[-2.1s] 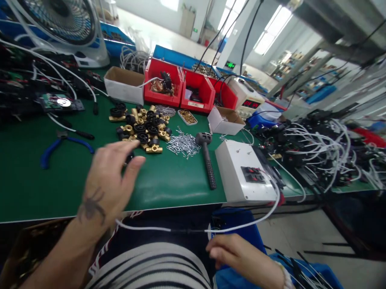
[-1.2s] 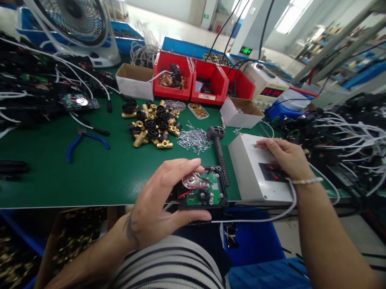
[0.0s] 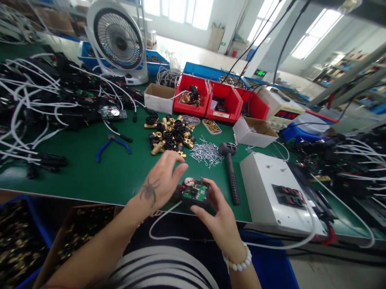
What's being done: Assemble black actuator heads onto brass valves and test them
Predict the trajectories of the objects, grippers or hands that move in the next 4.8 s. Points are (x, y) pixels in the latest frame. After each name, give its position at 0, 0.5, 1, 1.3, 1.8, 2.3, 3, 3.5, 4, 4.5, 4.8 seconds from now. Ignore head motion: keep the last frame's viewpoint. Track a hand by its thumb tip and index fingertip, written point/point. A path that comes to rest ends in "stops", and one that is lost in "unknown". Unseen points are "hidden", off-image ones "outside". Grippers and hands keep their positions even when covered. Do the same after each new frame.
black actuator head with white cable: (195, 193) (192, 187) (192, 187) (192, 187) hidden hidden (199, 186) (195, 169) (212, 178) (216, 176) (207, 175)
brass valve with black collar: (157, 148) (169, 165) (187, 192) (217, 191) (218, 204) (211, 214) (238, 203) (212, 214) (212, 214) (218, 200) (214, 201)
left hand: (184, 163)/(181, 162) (165, 161)/(164, 145) (196, 192)/(193, 176) (212, 206)/(210, 177) (220, 219)/(221, 189) (204, 182)/(206, 200) (207, 190)/(200, 169) (194, 160)/(198, 150) (205, 183)/(217, 169) (221, 219)/(212, 161) (211, 208)/(202, 166)
right hand: (192, 204)/(202, 180) (205, 196)/(207, 184) (197, 199)/(190, 180) (217, 199)/(207, 186) (220, 220)/(211, 195) (215, 235)/(206, 205) (255, 206)/(231, 201) (220, 222)/(207, 200) (222, 211)/(204, 196) (227, 199)/(219, 186) (230, 196)/(218, 184)

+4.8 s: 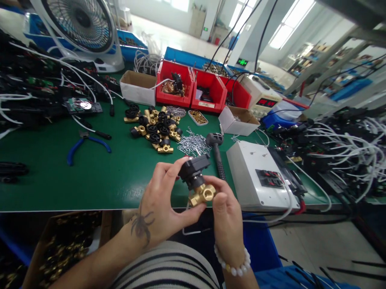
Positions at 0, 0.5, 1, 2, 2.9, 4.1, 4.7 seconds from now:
black actuator head with white cable: (194, 168) (193, 178) (184, 173) (190, 180) (186, 172) (186, 175) (187, 175)
brass valve with black collar: (202, 193) (199, 201) (191, 189) (197, 204) (189, 188) (190, 193) (191, 193)
dark grey mallet: (217, 153) (217, 153) (217, 153) (217, 153) (250, 146) (218, 177) (223, 177)
left hand: (201, 200)/(189, 159) (198, 204)/(189, 174) (189, 193)/(180, 166) (196, 205)/(190, 164) (190, 191)/(186, 162) (191, 196)/(190, 166) (191, 196)/(190, 167)
right hand: (218, 186)/(206, 175) (216, 161)/(200, 163) (200, 155)/(196, 152) (199, 177)/(194, 178) (230, 168)/(228, 167) (236, 194)/(247, 212) (243, 193)/(249, 210)

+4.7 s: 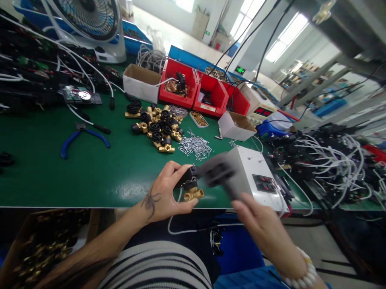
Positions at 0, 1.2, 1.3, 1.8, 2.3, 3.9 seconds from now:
black actuator head with white cable: (189, 177) (187, 183) (187, 184) (191, 176) (189, 178) (193, 175)
dark grey mallet: (224, 181) (198, 171) (199, 170) (273, 166) (217, 184) hidden
left hand: (193, 197)/(194, 168) (194, 195)/(191, 172) (193, 196)/(192, 175) (195, 197)/(191, 165) (196, 197)/(195, 167) (196, 197)/(188, 185)
right hand: (246, 197)/(250, 213) (196, 201)/(192, 175) (195, 200)/(191, 179) (251, 191)/(238, 191) (236, 201)/(246, 218) unknown

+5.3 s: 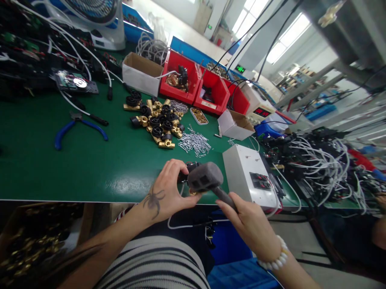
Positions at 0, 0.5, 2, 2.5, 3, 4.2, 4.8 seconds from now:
black actuator head with white cable: (188, 171) (192, 173) (204, 172) (217, 172) (222, 172) (216, 178) (217, 178)
brass valve with black collar: (195, 193) (198, 190) (205, 195) (217, 200) (228, 201) (223, 209) (224, 215)
dark grey mallet: (213, 185) (257, 178) (221, 156) stops
metal retaining clip: hidden (195, 181) (204, 181) (212, 185) (223, 189) (219, 197) (219, 203)
left hand: (196, 193)/(188, 176) (196, 193)/(188, 175) (201, 196)/(197, 173) unknown
right hand: (232, 200)/(239, 212) (236, 194)/(240, 209) (209, 179)/(205, 156) (211, 188)/(220, 164) (229, 185)/(221, 162) (264, 157)/(266, 142) (231, 201)/(238, 181)

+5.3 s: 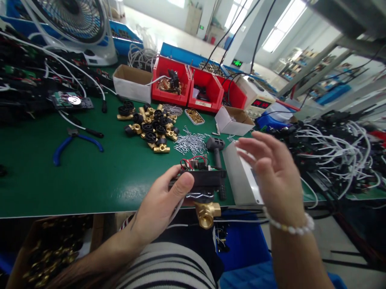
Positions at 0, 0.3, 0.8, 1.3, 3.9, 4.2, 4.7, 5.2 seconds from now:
black actuator head with white cable: (202, 176) (204, 174) (207, 176) (206, 175) (197, 157) (198, 159) (200, 161) (196, 154)
brass valve with black collar: (207, 214) (208, 210) (212, 212) (211, 210) (190, 190) (192, 195) (197, 199) (189, 185)
metal retaining clip: (201, 196) (201, 191) (204, 192) (203, 191) hidden (192, 176) (198, 178) (191, 168)
left hand: (191, 169)/(201, 166) (196, 164)/(210, 170) (198, 164)/(211, 169) (195, 165)/(209, 173) (194, 172)/(184, 142) (185, 169)/(182, 143) (194, 168)/(185, 144) (178, 157)/(180, 140)
right hand: (252, 157)/(248, 136) (244, 149)/(246, 150) (246, 144)/(246, 151) (247, 143)/(247, 151) (195, 166)/(203, 145) (202, 173)/(208, 149) (210, 174)/(210, 153) (250, 141)/(252, 130)

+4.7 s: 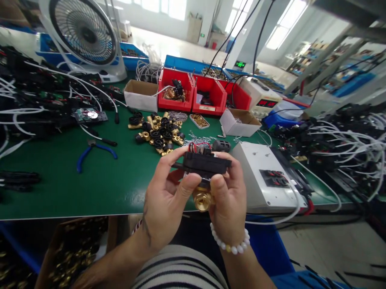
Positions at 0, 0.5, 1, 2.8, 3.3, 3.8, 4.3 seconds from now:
black actuator head with white cable: (205, 164) (201, 157) (202, 155) hidden (186, 154) (172, 151) (164, 151)
brass valve with black collar: (203, 199) (196, 187) (190, 190) hidden hidden (184, 180) (176, 182)
metal retaining clip: (204, 180) (197, 170) (191, 170) hidden hidden (174, 166) (166, 166)
left hand: (199, 170)/(190, 149) (185, 161)/(186, 145) (182, 158)/(208, 158) unknown
right hand: (214, 175)/(214, 156) (255, 142)/(256, 132) (248, 148)/(252, 152) unknown

